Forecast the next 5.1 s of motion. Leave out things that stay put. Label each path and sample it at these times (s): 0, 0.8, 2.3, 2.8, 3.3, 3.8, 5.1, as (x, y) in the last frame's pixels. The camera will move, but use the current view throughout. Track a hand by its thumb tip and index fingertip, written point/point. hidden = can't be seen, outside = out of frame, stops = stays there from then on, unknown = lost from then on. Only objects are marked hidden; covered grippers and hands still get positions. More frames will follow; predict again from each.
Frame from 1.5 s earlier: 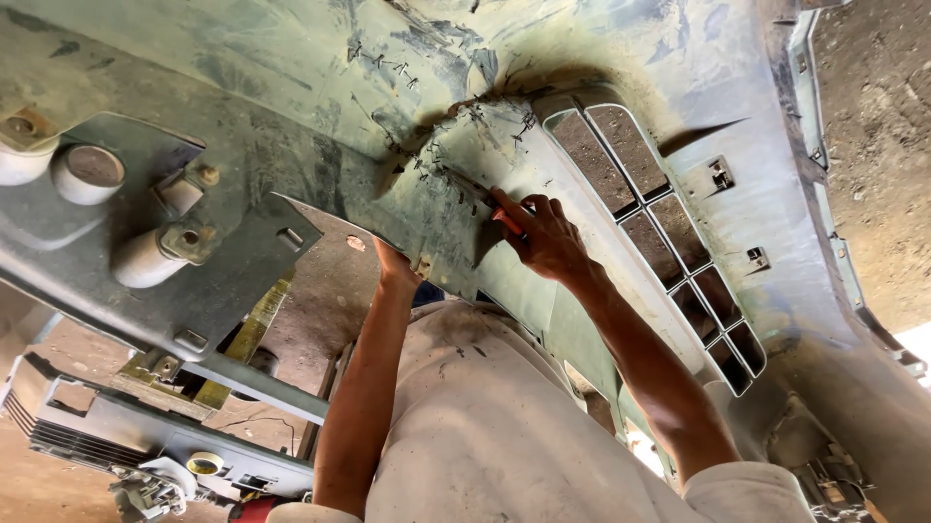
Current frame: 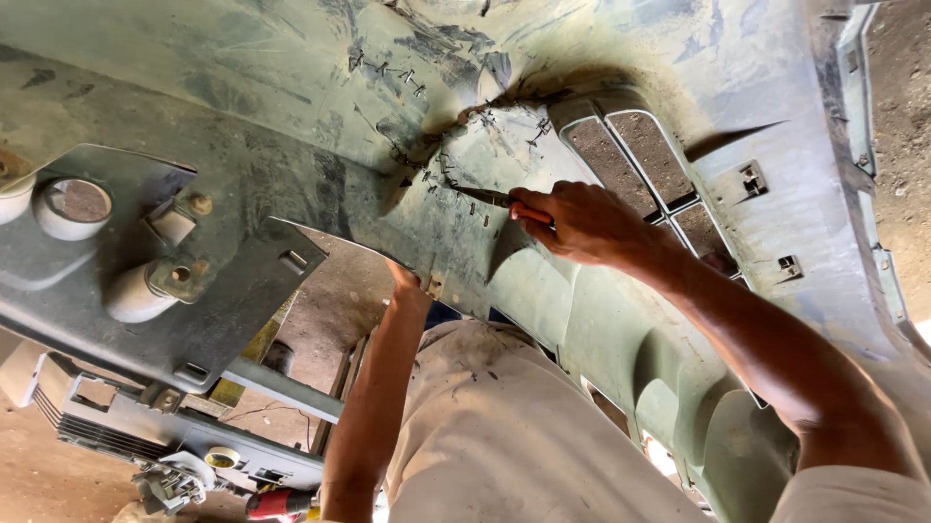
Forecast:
red-handled pliers: (511, 203) (494, 175) (530, 178) (511, 219) (524, 211) (526, 205) (475, 248)
right hand: (516, 220)/(507, 200) (504, 193)/(508, 192) (526, 221)/(519, 192) (518, 256)/(512, 236) (529, 234)/(531, 210) (522, 245)/(519, 226) (470, 272)/(481, 270)

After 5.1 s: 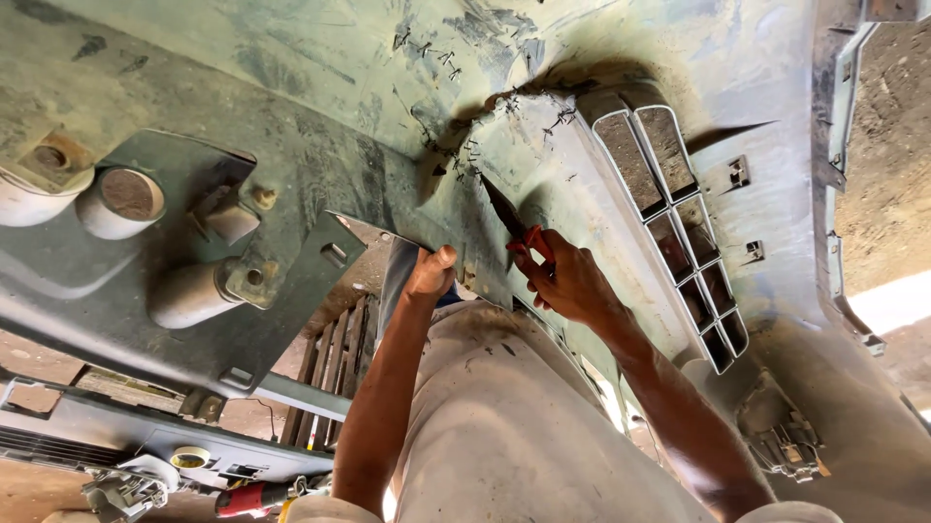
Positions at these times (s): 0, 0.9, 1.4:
left hand: (446, 254)/(449, 214) (457, 242)/(464, 202) (460, 232)/(461, 189)

